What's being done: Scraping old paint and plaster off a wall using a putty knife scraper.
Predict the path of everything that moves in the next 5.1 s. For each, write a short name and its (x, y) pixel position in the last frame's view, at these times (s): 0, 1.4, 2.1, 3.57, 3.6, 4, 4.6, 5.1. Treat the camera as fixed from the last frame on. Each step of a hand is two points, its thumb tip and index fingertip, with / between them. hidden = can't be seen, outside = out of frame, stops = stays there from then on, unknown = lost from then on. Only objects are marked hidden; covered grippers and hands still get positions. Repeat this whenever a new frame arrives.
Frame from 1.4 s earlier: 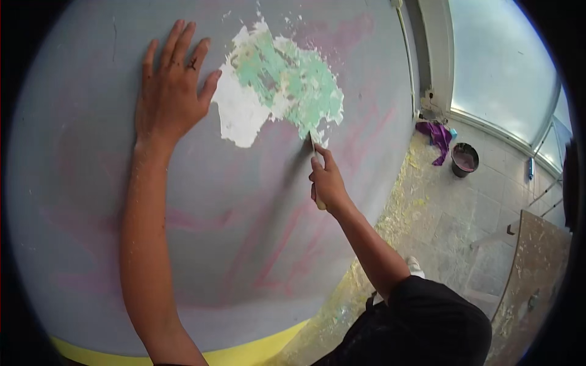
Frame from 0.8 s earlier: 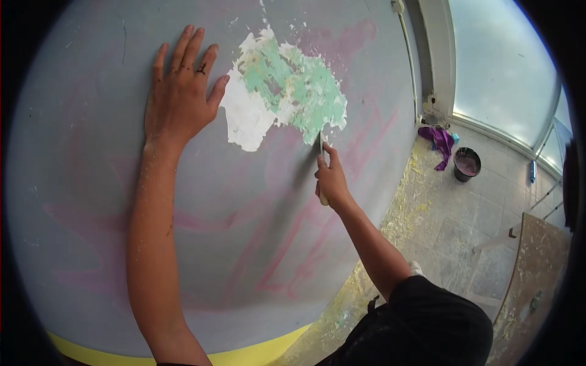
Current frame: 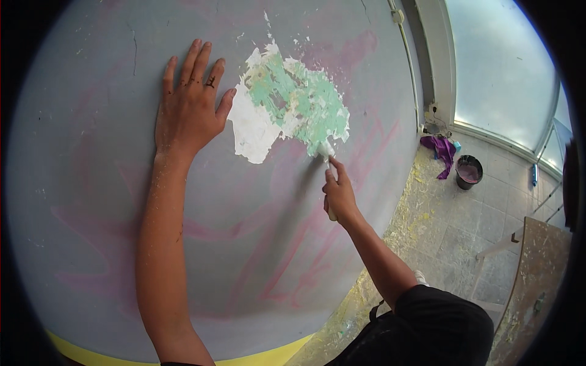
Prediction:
putty knife with wooden handle: (330, 174) (333, 178) (338, 154) (353, 120) (352, 118) (333, 114) (347, 130) (346, 108)
left hand: (225, 85)/(220, 58) (224, 84)/(218, 59) (237, 84)/(227, 59) (219, 80)/(212, 55) (220, 76)/(213, 51) (231, 82)/(218, 55) (241, 79)/(225, 52) (230, 79)/(214, 55)
right hand: (326, 171)/(328, 160) (331, 178)/(333, 166) (337, 148)/(344, 137) (365, 118)/(360, 119) (361, 116)/(356, 118) (338, 107)/(335, 109) (353, 123)/(351, 122) (356, 111)/(346, 107)

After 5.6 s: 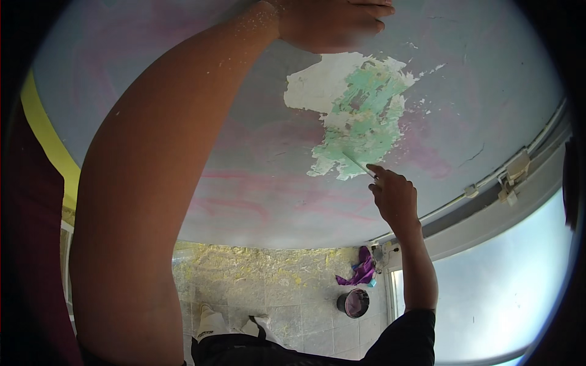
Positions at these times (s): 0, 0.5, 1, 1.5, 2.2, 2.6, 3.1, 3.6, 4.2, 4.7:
putty knife with wooden handle: (371, 175) (377, 166) (354, 170) (363, 156) (352, 229) (302, 204) (293, 185) (299, 183) (290, 188) (299, 187)
left hand: (357, 46)/(378, 25) (358, 46)/(378, 25) (358, 46)/(376, 24) (362, 45)/(380, 24) (346, 44)/(366, 22) (344, 29)/(376, 22) (354, 31)/(383, 24) (351, 33)/(377, 16) stops
right hand: (374, 185)/(372, 174) (383, 167)/(373, 160) (362, 172)/(356, 168) (372, 163)/(366, 158) (348, 234)/(354, 223) (296, 209)/(308, 196) (288, 188)/(305, 180) (293, 185)/(311, 179) (282, 189)/(300, 184) (291, 189)/(309, 183)

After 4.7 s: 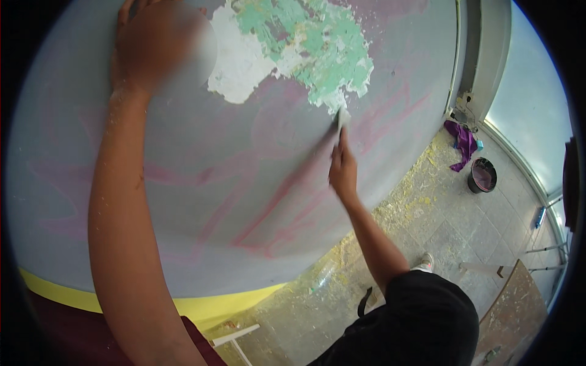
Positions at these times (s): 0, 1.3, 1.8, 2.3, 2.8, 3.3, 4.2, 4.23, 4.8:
putty knife with wooden handle: (342, 139) (342, 139) (347, 148) (347, 134) (340, 139) (356, 151) (426, 166) (427, 159) (445, 156)
right hand: (337, 148)/(344, 127) (332, 149)/(340, 129) (338, 156)/(347, 137) (342, 142)/(350, 123) (336, 143)/(344, 126) (350, 159)/(357, 140) (420, 178)/(424, 154) (423, 175)/(426, 151) (463, 151)/(459, 132)

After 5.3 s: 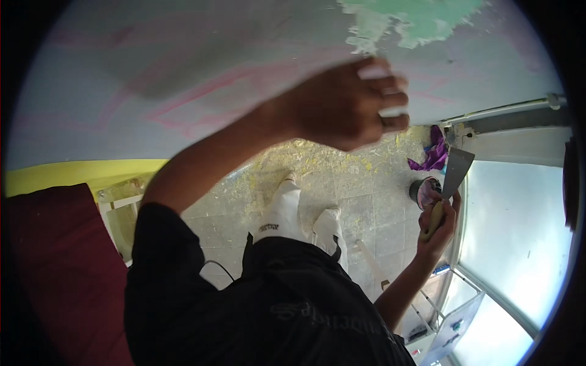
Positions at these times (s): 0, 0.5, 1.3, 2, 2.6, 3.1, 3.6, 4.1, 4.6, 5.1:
putty knife with wooden handle: (445, 197) (422, 135) (418, 87) (450, 97) (469, 75) (425, 93) (383, 125) (359, 84) (342, 79) (330, 64)
left hand: (375, 126)/(405, 119) (395, 133)/(407, 78) (430, 127)/(454, 95) (474, 127)/(450, 106) (486, 105)/(478, 98) (431, 126)/(424, 115) (367, 116)/(372, 87) (363, 69)/(369, 89) (350, 64)/(344, 99) (334, 67)/(316, 83)
right hand: (447, 201)/(448, 183) (422, 141)/(441, 129) (431, 104)/(455, 90) unknown

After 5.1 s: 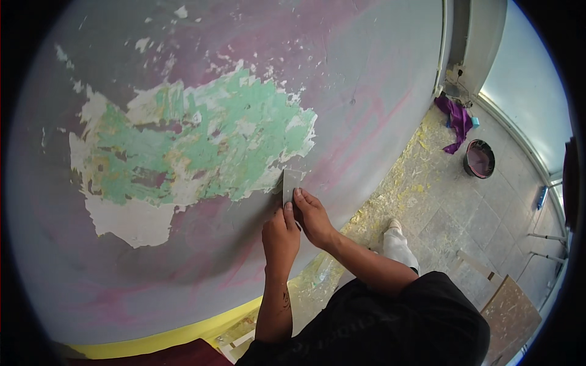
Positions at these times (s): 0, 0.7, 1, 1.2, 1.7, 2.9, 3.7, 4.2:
putty knife with wooden handle: (287, 203) (284, 202) (282, 207) (280, 215) (276, 211) (277, 208) (281, 203) (279, 211)
left hand: (290, 206)/(293, 219) (285, 202)/(283, 210) (285, 208)/(282, 214) (285, 216)/(285, 225) (281, 212)/(278, 215) stops
right hand: (297, 190)/(288, 198) (293, 191)/(277, 211) (293, 190)/(276, 212) (290, 197)/(269, 217) (287, 192)/(268, 214) (279, 200)/(271, 214) (289, 182)/(281, 208) (291, 183)/(273, 206)

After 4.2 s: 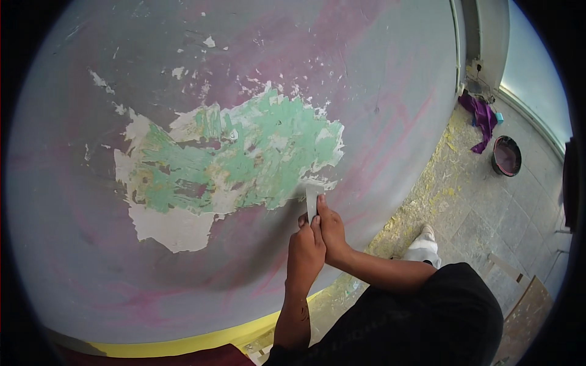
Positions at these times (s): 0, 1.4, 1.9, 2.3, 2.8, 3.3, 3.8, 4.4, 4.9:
putty knife with wooden handle: (312, 218) (301, 215) (298, 212) (301, 207) (300, 200) (310, 187) (305, 226) (313, 214) (306, 221)
left hand: (313, 212)/(313, 224) (307, 209)/(305, 218) (302, 208)/(301, 218) (304, 211)/(303, 226) (305, 203)/(305, 224) (311, 189)/(307, 200) (310, 222)/(308, 231) (318, 211)/(312, 224) (315, 216)/(312, 229)
right hand: (323, 191)/(306, 214) (316, 195)/(303, 220) (314, 191)/(295, 218) (311, 187)/(295, 214) (314, 176)/(300, 204) (325, 169)/(305, 197) (315, 216)/(300, 234) (324, 204)/(309, 214) (313, 210)/(303, 220)

